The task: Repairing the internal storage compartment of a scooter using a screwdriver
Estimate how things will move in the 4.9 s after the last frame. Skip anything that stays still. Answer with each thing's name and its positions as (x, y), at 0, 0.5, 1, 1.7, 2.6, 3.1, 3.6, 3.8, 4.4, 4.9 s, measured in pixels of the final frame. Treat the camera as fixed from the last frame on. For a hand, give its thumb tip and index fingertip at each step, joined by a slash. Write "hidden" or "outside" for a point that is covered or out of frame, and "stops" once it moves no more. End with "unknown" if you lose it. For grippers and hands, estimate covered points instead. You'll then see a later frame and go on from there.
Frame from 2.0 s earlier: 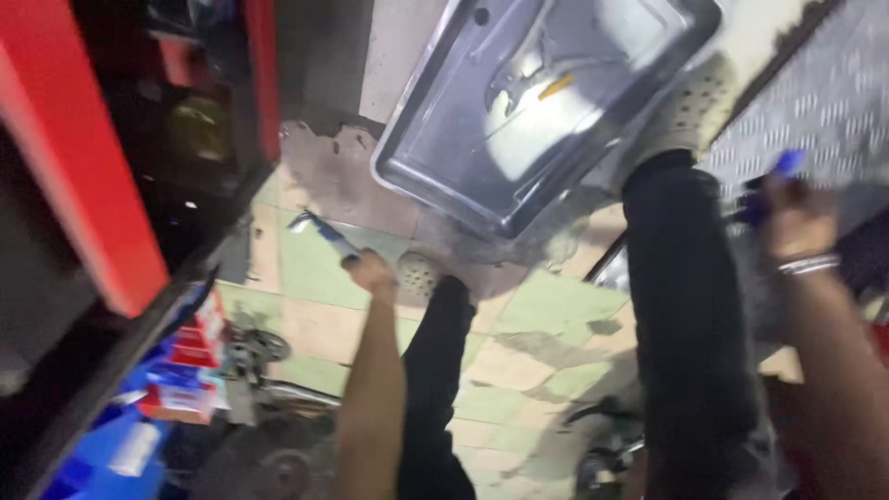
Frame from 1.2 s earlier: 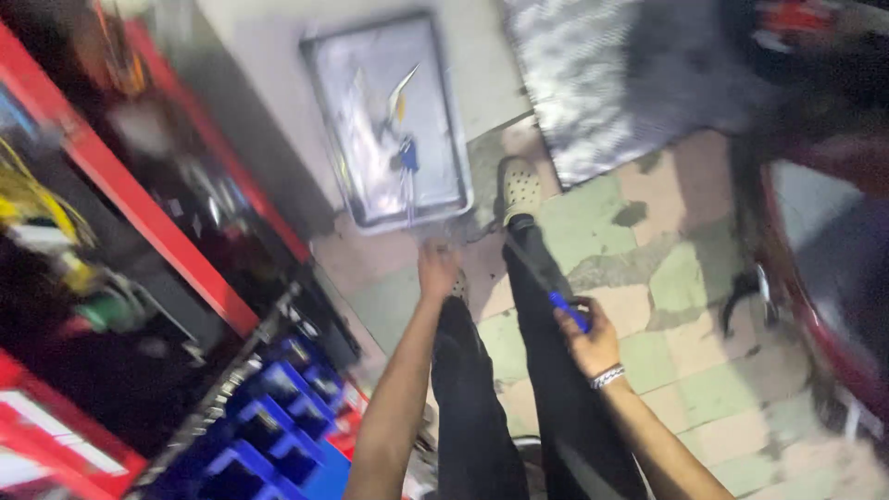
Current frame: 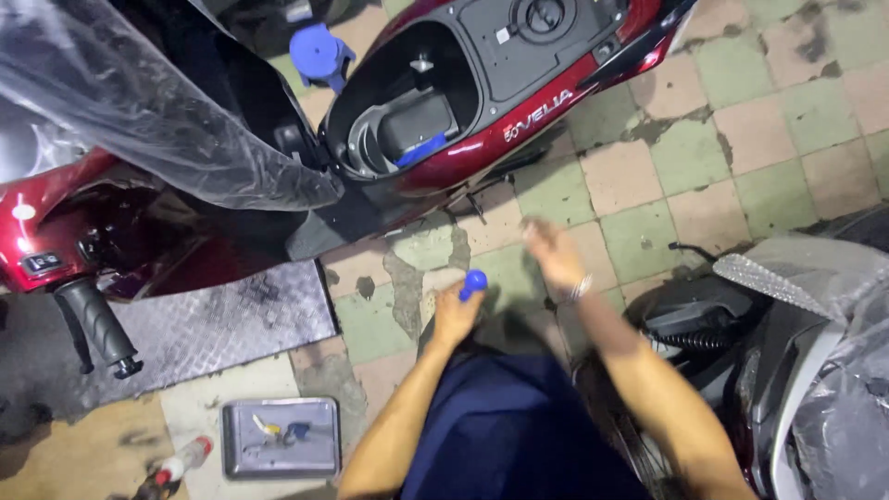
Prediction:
blue-handled screwdriver: (472, 285) (430, 265) (392, 332) (413, 303) (603, 286) (615, 296) (612, 291) (614, 291) (658, 311) (640, 304)
left hand: (486, 288)/(481, 284) (444, 263)/(445, 272) (406, 327)/(411, 337) (426, 300)/(414, 298) (633, 290)/(620, 281) (644, 297)/(630, 290) (640, 290)/(628, 286) (645, 293)/(631, 287) (625, 310)/(614, 301) (627, 308)/(622, 305)
right hand: (521, 225)/(530, 227) (658, 109)/(639, 130) (652, 124)/(630, 145) (577, 322)/(560, 339) (649, 357)/(653, 349) (654, 333)/(656, 325) (655, 338)/(655, 331) (656, 336)/(658, 330) (684, 286)/(672, 321) (646, 291)/(648, 282)

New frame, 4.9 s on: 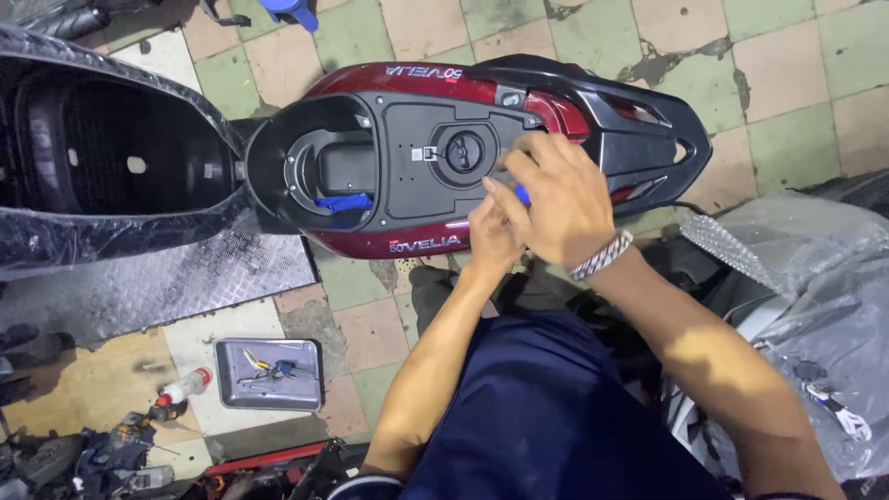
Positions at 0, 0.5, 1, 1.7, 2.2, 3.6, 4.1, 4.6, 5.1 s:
blue-handled screwdriver: (521, 196) (532, 181) (534, 163) (518, 178) (520, 171) (513, 184) (504, 184) (520, 168) (649, 152)
left hand: (531, 204)/(527, 203) (521, 202)/(526, 198) (499, 177)/(513, 158) (516, 199)/(516, 205) (533, 185)/(522, 185) (511, 203)/(511, 206) (508, 197)/(506, 197) (522, 195)/(518, 193) (483, 189)/(474, 189)
right hand: (488, 178)/(496, 168) (502, 159)/(506, 193) (501, 157)/(508, 169) (507, 191)/(520, 153) (538, 166)/(512, 152) (529, 209)/(519, 188) (520, 211)/(521, 168) (540, 186)/(537, 180) (609, 157)/(611, 157)

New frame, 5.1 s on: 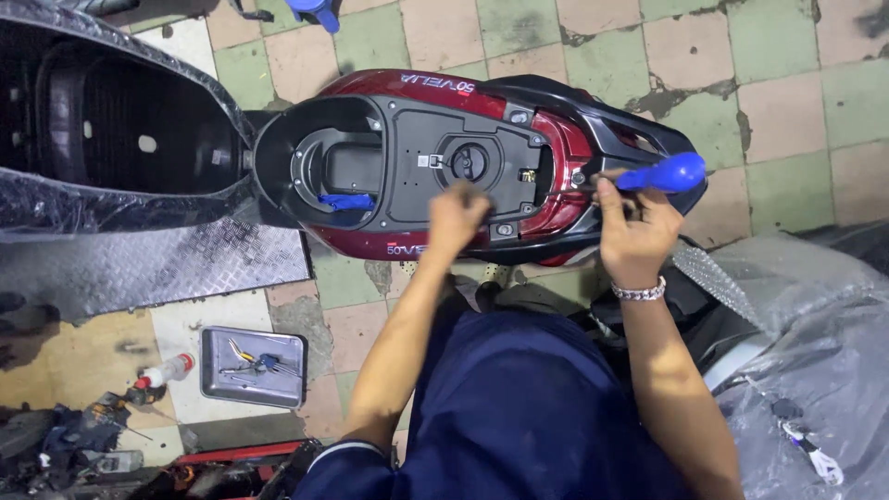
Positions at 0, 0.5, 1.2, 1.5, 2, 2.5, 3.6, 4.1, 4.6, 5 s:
blue-handled screwdriver: (642, 178) (631, 130) (604, 112) (556, 94) (555, 82) (544, 85) hidden hidden hidden hidden
left hand: (482, 201)/(473, 200) (443, 201)/(433, 193) (471, 213)/(465, 206) (512, 156)/(495, 117) (535, 119)/(552, 106) (531, 121)/(537, 121) (530, 123)/(524, 117) (522, 125)/(523, 130) (505, 132)/(493, 130) (505, 120)/(492, 123)
right hand: (604, 179)/(605, 179) (594, 125)/(595, 130) (576, 117)/(581, 123) (539, 115)/(551, 111) (530, 47)/(535, 39) (511, 72)/(530, 95) (534, 99)/(547, 101) (510, 77)/(545, 91) (509, 89)/(516, 97) (488, 100)/(513, 79)

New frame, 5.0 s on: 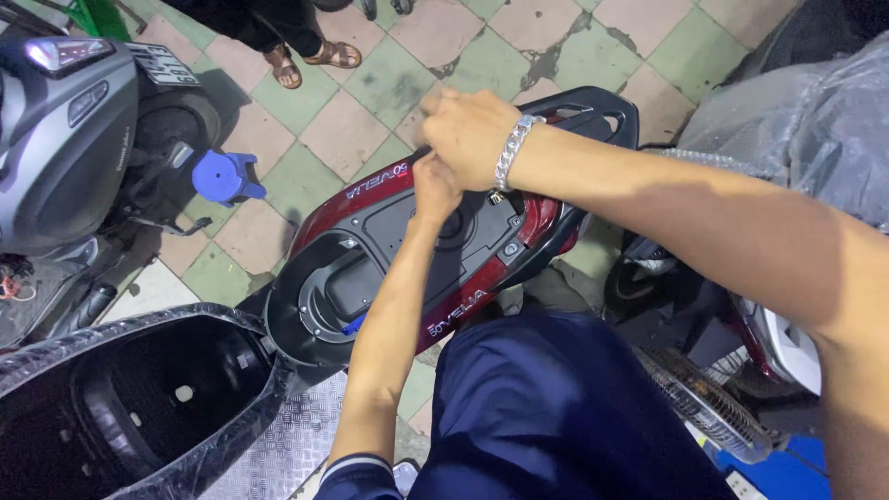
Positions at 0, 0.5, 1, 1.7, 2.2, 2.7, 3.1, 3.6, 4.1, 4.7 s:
blue-handled screwdriver: hidden hidden hidden (588, 144) (628, 178) (585, 195) (580, 201) (571, 189) (574, 186) (541, 218)
left hand: (455, 167)/(447, 176) (466, 158)/(456, 149) (487, 169)/(481, 165) (474, 179)/(471, 161) (463, 187)/(450, 188) (417, 240)/(412, 241) (448, 219)/(442, 228) (439, 222)/(430, 220) (441, 225)/(439, 224) (408, 267)/(402, 262)
right hand: (439, 166)/(446, 138) (470, 139)/(455, 122) (476, 142)/(467, 140) (589, 147)/(598, 135) (643, 175)/(649, 183) (599, 196)/(599, 196) (593, 202)/(593, 201) (584, 189)/(584, 189) (587, 189)/(586, 188) (555, 224)/(555, 215)

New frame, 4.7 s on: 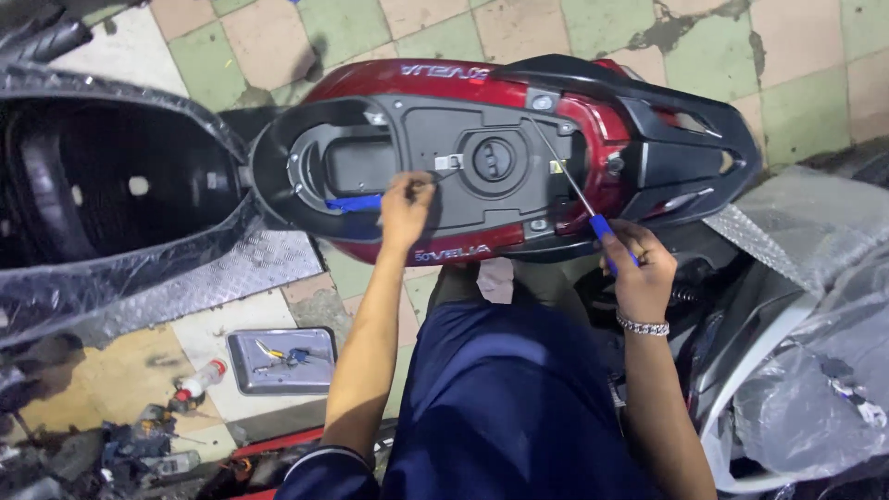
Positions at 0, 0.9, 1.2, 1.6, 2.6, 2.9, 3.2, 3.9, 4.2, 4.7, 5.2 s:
blue-handled screwdriver: (596, 219) (386, 237) (377, 240) (365, 243) (379, 247) (389, 242) (368, 245) (390, 226) (376, 233) stops
left hand: (431, 186)/(428, 178) (364, 250)/(358, 229) (374, 256)/(375, 228) (365, 252)/(368, 227) (366, 252)/(370, 228) (366, 252)/(370, 227) (370, 253)/(372, 223) (375, 255)/(374, 223) (369, 237)/(376, 224) (380, 237)/(376, 222) (385, 235)/(379, 222)
right hand: (606, 234)/(611, 225) (390, 242)/(396, 229) (378, 248)/(391, 243) (363, 250)/(374, 252) (372, 259)/(378, 253) (380, 259)/(394, 260) (361, 256)/(364, 264) (387, 243)/(400, 241) (369, 247)/(394, 238) (341, 240)/(371, 236) (336, 236)/(356, 223)

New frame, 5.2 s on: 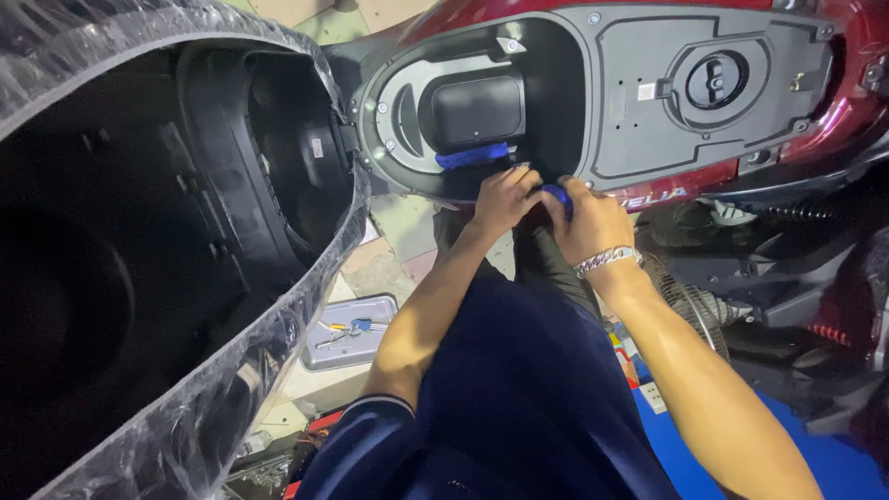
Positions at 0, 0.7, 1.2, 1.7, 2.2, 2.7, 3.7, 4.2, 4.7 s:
blue-handled screwdriver: (551, 192) (554, 194) (560, 188) (559, 198) (593, 209) (591, 75) (578, 48) (576, 45) (499, 42)
left hand: (544, 193)/(537, 179) (547, 194)/(544, 176) (545, 190)/(549, 177) (512, 185)/(515, 172) (517, 166)/(516, 166) (463, 162)/(453, 158) (460, 186)/(463, 182) (462, 185)/(464, 181) (498, 59)/(503, 12)
right hand: (544, 204)/(562, 185) (543, 211)/(555, 183) (557, 210)/(559, 201) (566, 219)/(580, 206) (599, 227)/(615, 213) (599, 90)/(618, 68) (585, 55)/(598, 35) (584, 54)/(596, 31) (503, 48)/(497, 33)

